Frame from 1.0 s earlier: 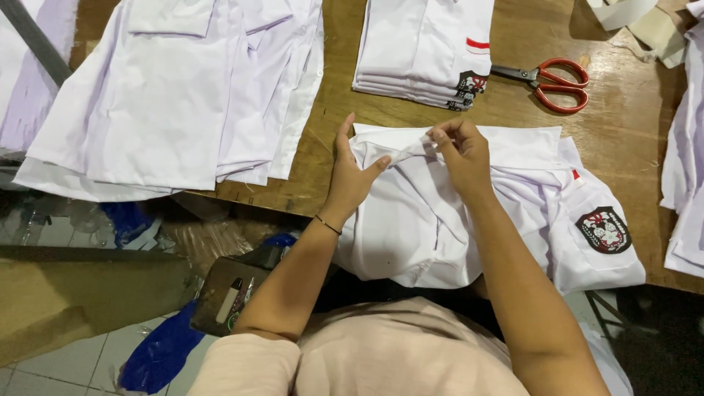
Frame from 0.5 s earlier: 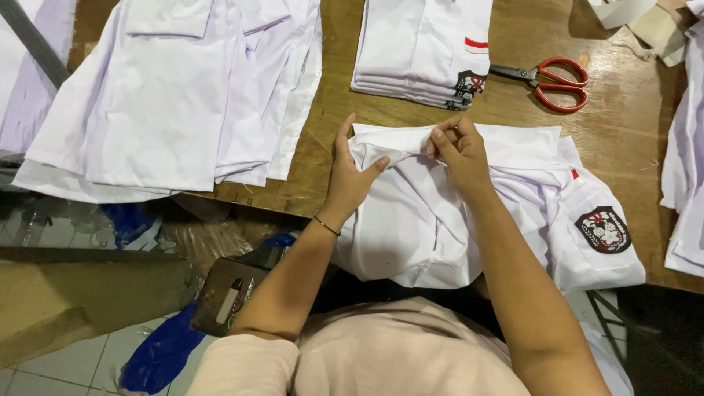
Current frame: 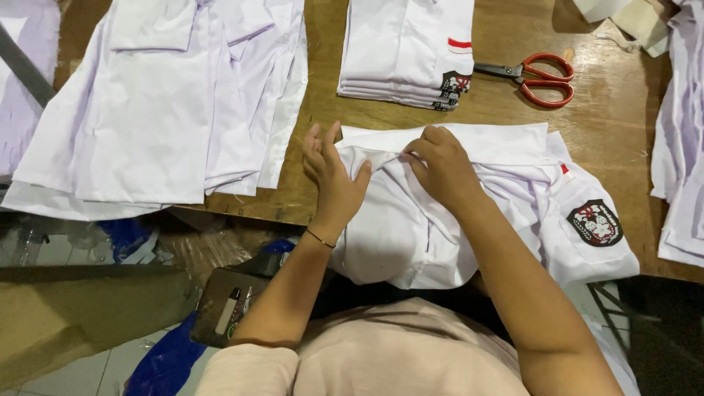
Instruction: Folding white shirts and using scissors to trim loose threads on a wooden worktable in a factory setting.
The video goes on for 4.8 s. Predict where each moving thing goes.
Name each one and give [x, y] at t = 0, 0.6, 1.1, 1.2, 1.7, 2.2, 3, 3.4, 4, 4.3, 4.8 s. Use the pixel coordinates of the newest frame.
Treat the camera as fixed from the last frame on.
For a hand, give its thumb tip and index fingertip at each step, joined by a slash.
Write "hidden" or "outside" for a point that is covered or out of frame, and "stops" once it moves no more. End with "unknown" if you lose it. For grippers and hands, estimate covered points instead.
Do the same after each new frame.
red-handled scissors: [525, 76] [525, 76] [519, 74] [518, 75] [559, 78] [467, 164] [449, 164] [447, 165] [469, 154] [526, 110] [543, 94]
left hand: [369, 166]/[338, 124] [406, 146]/[403, 146] [380, 130]/[377, 131] [380, 131]/[377, 131] [373, 130]/[374, 132] [375, 134]/[374, 137] [374, 136]/[373, 138] [374, 135]/[373, 140] [342, 122]/[343, 121] [316, 134]/[318, 132] [326, 156]/[329, 139]
right hand: [407, 157]/[409, 153] [450, 138]/[452, 131] [540, 92]/[540, 68] [540, 92]/[540, 69] [571, 105]/[588, 98] [477, 182]/[484, 153] [457, 181]/[463, 155] [457, 183]/[459, 158] [475, 177]/[482, 147] [524, 130]/[539, 114] [549, 109]/[557, 99]

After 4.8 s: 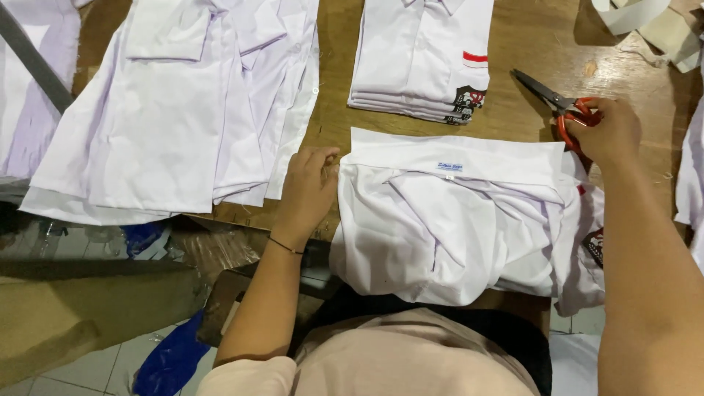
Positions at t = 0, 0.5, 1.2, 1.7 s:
white shirt with crest patch: [454, 217] [454, 217] [461, 217] [503, 225]
left hand: [335, 168]/[339, 150] [323, 156]/[332, 149] [361, 167]/[336, 128] [370, 149]/[369, 154]
right hand: [570, 123]/[578, 113] [573, 117]/[586, 103] [562, 183]/[572, 158] [648, 184]/[667, 175]

